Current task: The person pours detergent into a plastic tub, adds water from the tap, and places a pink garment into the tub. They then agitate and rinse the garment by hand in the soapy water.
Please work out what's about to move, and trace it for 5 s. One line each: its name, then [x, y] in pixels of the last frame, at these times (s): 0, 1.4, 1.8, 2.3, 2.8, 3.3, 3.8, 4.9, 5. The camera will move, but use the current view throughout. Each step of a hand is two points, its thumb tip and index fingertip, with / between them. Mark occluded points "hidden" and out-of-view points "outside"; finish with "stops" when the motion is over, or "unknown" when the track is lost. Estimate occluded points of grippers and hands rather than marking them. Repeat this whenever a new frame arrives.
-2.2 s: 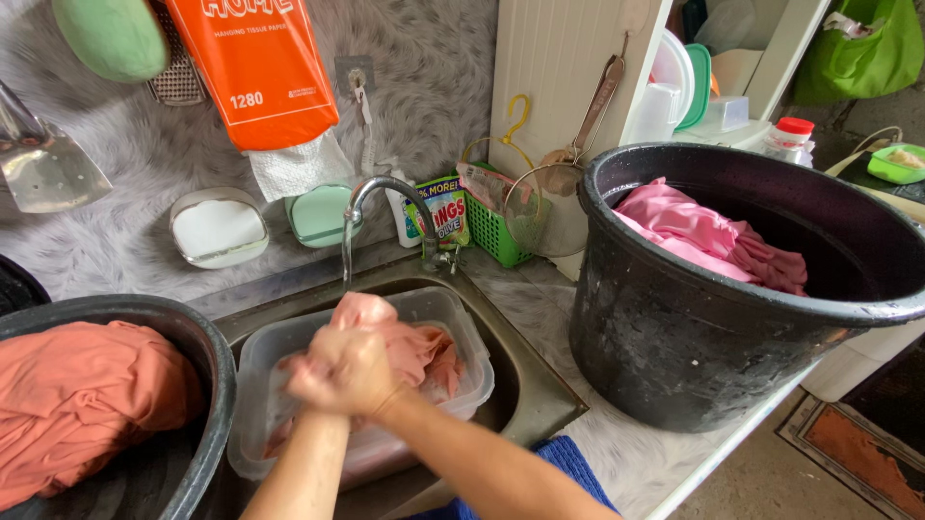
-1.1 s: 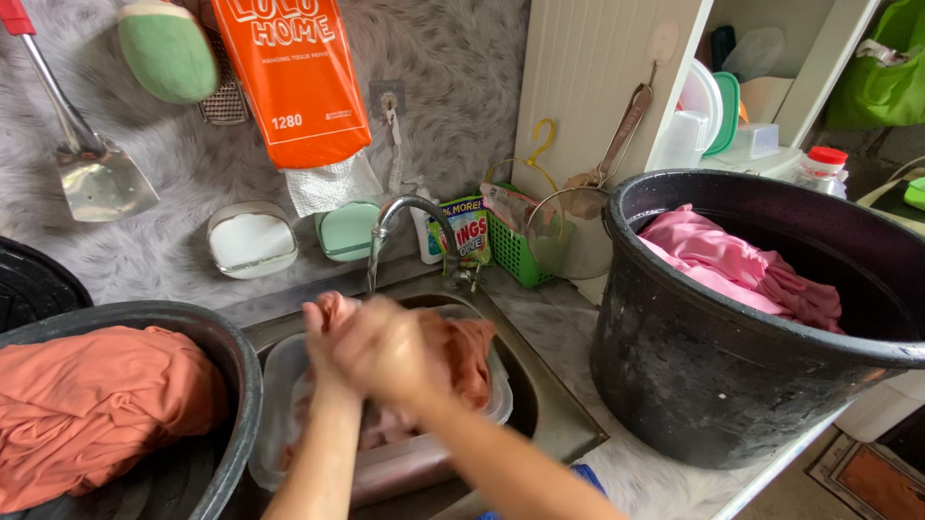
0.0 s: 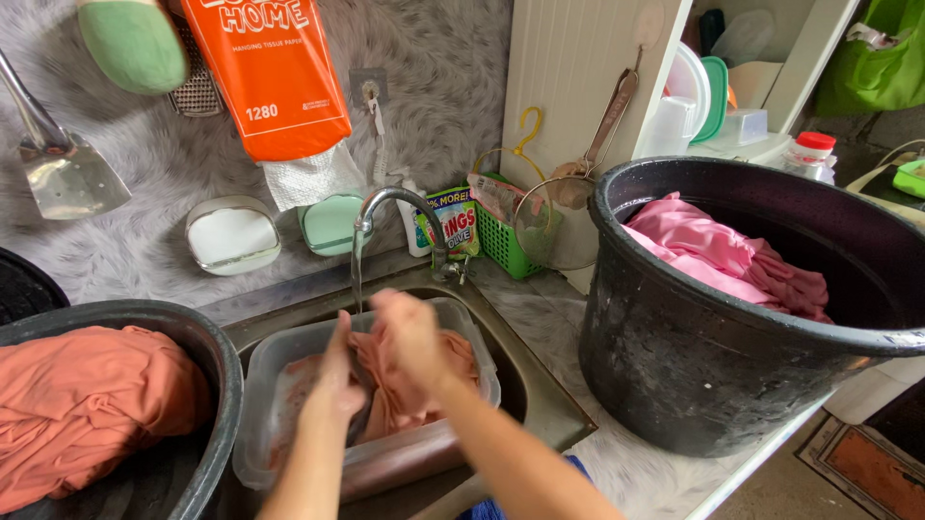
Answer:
wet salmon-pink garment: [393, 378] [406, 373] [405, 374] [384, 390] [392, 389] [396, 380] [376, 379] [378, 352] [389, 361]
left hand: [348, 317]/[360, 333] [322, 301]/[351, 299] [348, 319]/[347, 319] [373, 438]/[365, 419] [376, 423]/[367, 412] [380, 358]/[375, 359] [299, 291]/[340, 277] [231, 294]/[295, 276] [305, 304]/[359, 295]
right hand: [380, 307]/[373, 324] [348, 306]/[352, 311] [319, 353]/[339, 359] [415, 396]/[407, 386] [404, 304]/[403, 300] [429, 262]/[428, 261] [372, 305]/[367, 305] [438, 292]/[429, 289] [385, 311]/[392, 308]

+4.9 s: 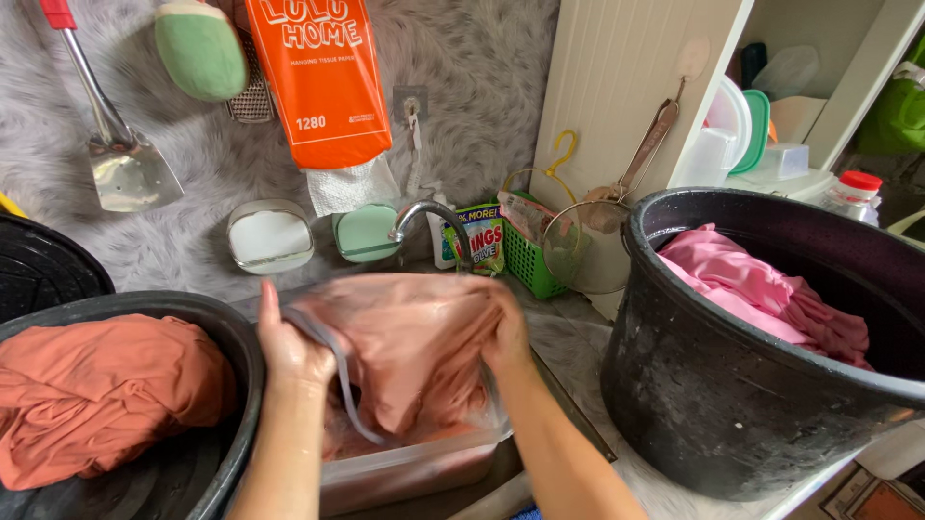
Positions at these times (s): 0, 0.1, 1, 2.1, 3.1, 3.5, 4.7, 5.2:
wet salmon-pink garment: [402, 354] [412, 364] [417, 371] [416, 361] [405, 382] [387, 363] [402, 408] [414, 368]
left hand: [264, 286]/[326, 273] [333, 301]/[385, 296] [348, 324]/[374, 321] [314, 283]/[357, 294] [375, 288]/[368, 287] [311, 293]/[332, 296] [384, 408]/[375, 403] [390, 384]/[394, 376]
right hand: [465, 298]/[456, 295] [412, 314]/[419, 312] [360, 340]/[371, 345] [437, 297]/[429, 313] [411, 320]/[410, 316] [425, 312]/[429, 310] [409, 371]/[425, 367] [434, 261]/[425, 263]

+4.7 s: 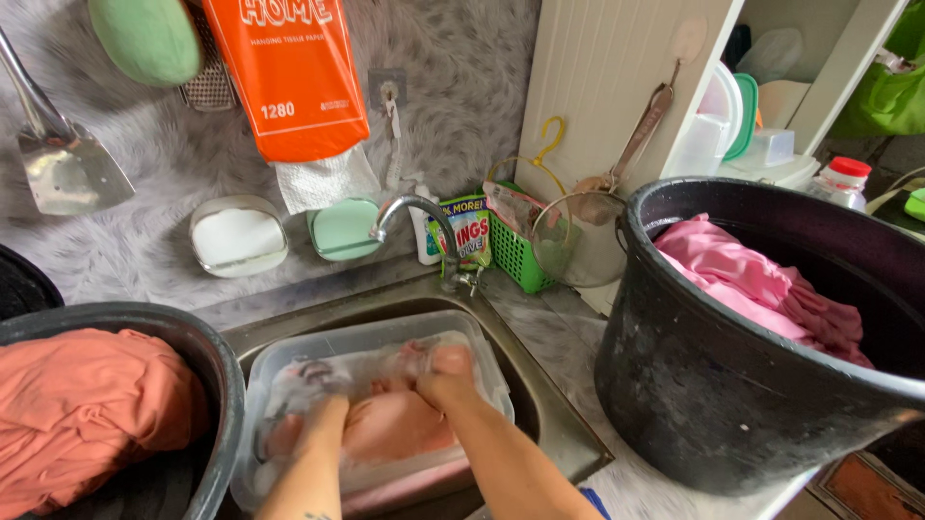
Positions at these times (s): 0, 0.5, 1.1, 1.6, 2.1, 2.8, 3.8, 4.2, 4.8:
wet salmon-pink garment: [390, 416] [402, 374] [389, 399] [409, 389] [405, 375] [389, 423] [383, 396] [371, 372] [395, 379]
left hand: [372, 417]/[362, 411] [378, 392]/[381, 383] [362, 313]/[376, 319] [306, 329]/[358, 312] [349, 328]/[376, 322] [375, 415]/[366, 411] [346, 308]/[374, 311] [321, 296]/[361, 311] [335, 297]/[346, 307]
right hand: [397, 377]/[414, 372] [421, 263]/[411, 265] [373, 307]/[372, 313] [353, 316]/[353, 323] [354, 320]/[375, 334] [428, 389]/[433, 378] [350, 322]/[351, 319] [344, 330]/[350, 331] [351, 319]/[364, 324]

